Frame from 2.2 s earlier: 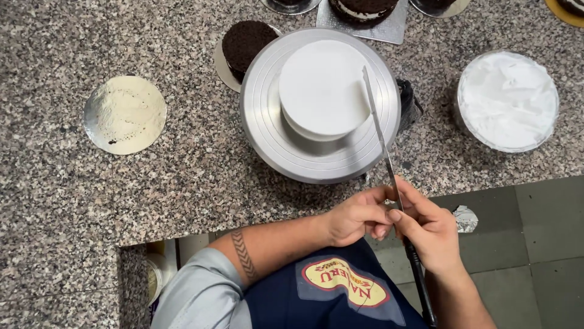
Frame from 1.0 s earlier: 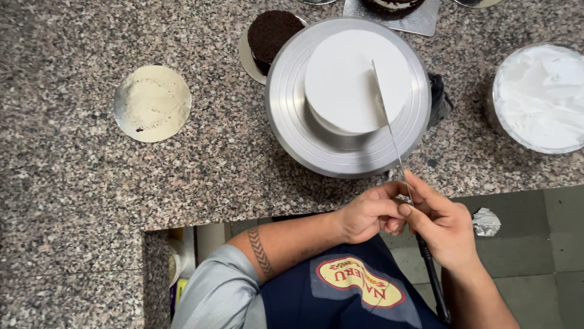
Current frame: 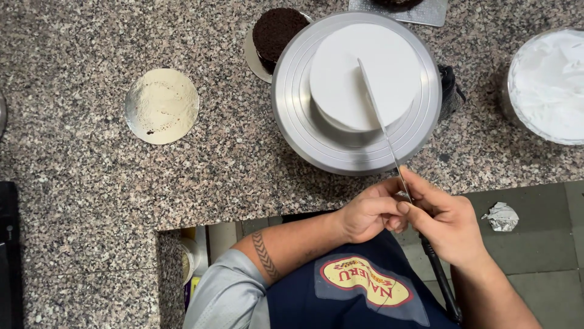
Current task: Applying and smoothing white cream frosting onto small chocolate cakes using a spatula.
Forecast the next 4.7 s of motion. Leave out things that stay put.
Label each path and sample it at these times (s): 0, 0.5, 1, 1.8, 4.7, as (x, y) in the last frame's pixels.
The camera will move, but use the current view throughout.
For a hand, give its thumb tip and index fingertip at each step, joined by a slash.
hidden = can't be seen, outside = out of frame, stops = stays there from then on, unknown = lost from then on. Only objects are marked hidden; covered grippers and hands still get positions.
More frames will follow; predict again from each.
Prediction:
long metal spatula with black handle: (401, 179) (400, 180) (390, 180) (533, 170) hidden
round silver cake turntable: (356, 93) (356, 93) (356, 93) (368, 96) (337, 111)
white frosted cake: (365, 78) (365, 78) (365, 78) (372, 79) (340, 94)
dark patterned cloth: (449, 92) (449, 92) (449, 92) (449, 92) (382, 219)
left hand: (404, 206)/(415, 198) (402, 207)/(413, 198) (396, 213)/(409, 203) (355, 173)/(358, 183) unknown
right hand: (406, 209)/(405, 173) (403, 209)/(403, 172) (401, 213)/(399, 176) (523, 190)/(536, 165) (392, 220)/(389, 192)

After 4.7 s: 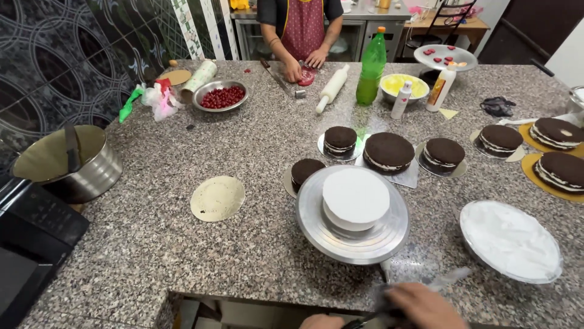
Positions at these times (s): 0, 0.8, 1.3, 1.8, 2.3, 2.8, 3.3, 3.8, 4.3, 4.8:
long metal spatula with black handle: hidden (362, 284) (404, 289) (425, 291) (495, 295) (486, 276) (451, 266) (413, 227) (387, 225) (383, 225)
round silver cake turntable: (352, 214) (352, 214) (352, 214) (352, 214) (347, 194) (342, 201) (344, 204) (355, 169) stops
white frosted cake: (355, 198) (355, 198) (355, 198) (355, 198) (352, 181) (343, 189) (344, 194) (356, 164) stops
dark patterned cloth: (391, 309) (412, 273) (430, 234) stops
right hand: (401, 319)/(396, 288) (423, 268)/(411, 251) unknown

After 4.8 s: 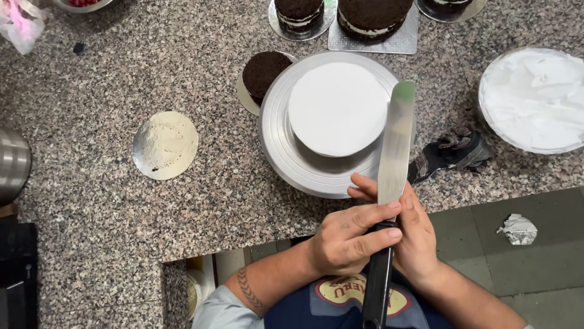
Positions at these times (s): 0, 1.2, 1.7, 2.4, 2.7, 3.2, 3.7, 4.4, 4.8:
long metal spatula with black handle: (391, 187) (389, 189) (390, 190) (388, 192) (387, 193) (441, 164) (500, 216) (551, 172) (540, 237)
left hand: (382, 235)/(398, 231) (385, 240)/(393, 227) (385, 239)/(395, 228) (383, 238)/(394, 228) (385, 239)/(392, 229) (387, 244)/(408, 236) (309, 187)/(323, 197) (289, 175)/(296, 169) (212, 160)/(222, 156)
right hand: (414, 192)/(377, 171) (409, 196)/(375, 173) (410, 198)/(376, 177) (407, 200)/(373, 180) (406, 200)/(373, 180) (441, 189)/(426, 177) (494, 228)/(485, 234) (548, 180)/(535, 186) (534, 242)/(521, 245)

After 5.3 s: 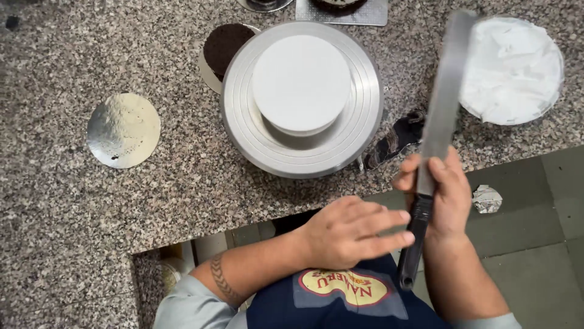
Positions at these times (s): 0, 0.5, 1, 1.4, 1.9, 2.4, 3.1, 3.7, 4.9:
long metal spatula with black handle: (437, 146) (374, 181) (363, 184) (361, 185) (360, 186) (358, 189) (356, 192) (353, 194) (493, 191)
round silver cake turntable: (302, 100) (302, 100) (302, 100) (302, 100) (302, 100) (302, 100) (302, 100) (302, 100) (321, 107)
white frosted cake: (301, 85) (301, 85) (301, 85) (301, 85) (301, 85) (301, 85) (301, 85) (301, 85) (320, 92)
left hand: (374, 230)/(404, 223) (369, 233)/(389, 233) (362, 235)/(373, 230) (364, 236)/(371, 230) (361, 240)/(370, 230) (362, 244)/(368, 229) (363, 248)/(367, 230) (360, 249)/(363, 229) (307, 173)/(317, 178)
right hand: (436, 162)/(429, 150) (401, 183)/(365, 151) (390, 185)/(356, 153) (388, 186)/(352, 156) (386, 188)/(349, 163) (383, 190)/(348, 162) (381, 193)/(345, 168) (377, 195)/(342, 169) (494, 194)/(487, 192)

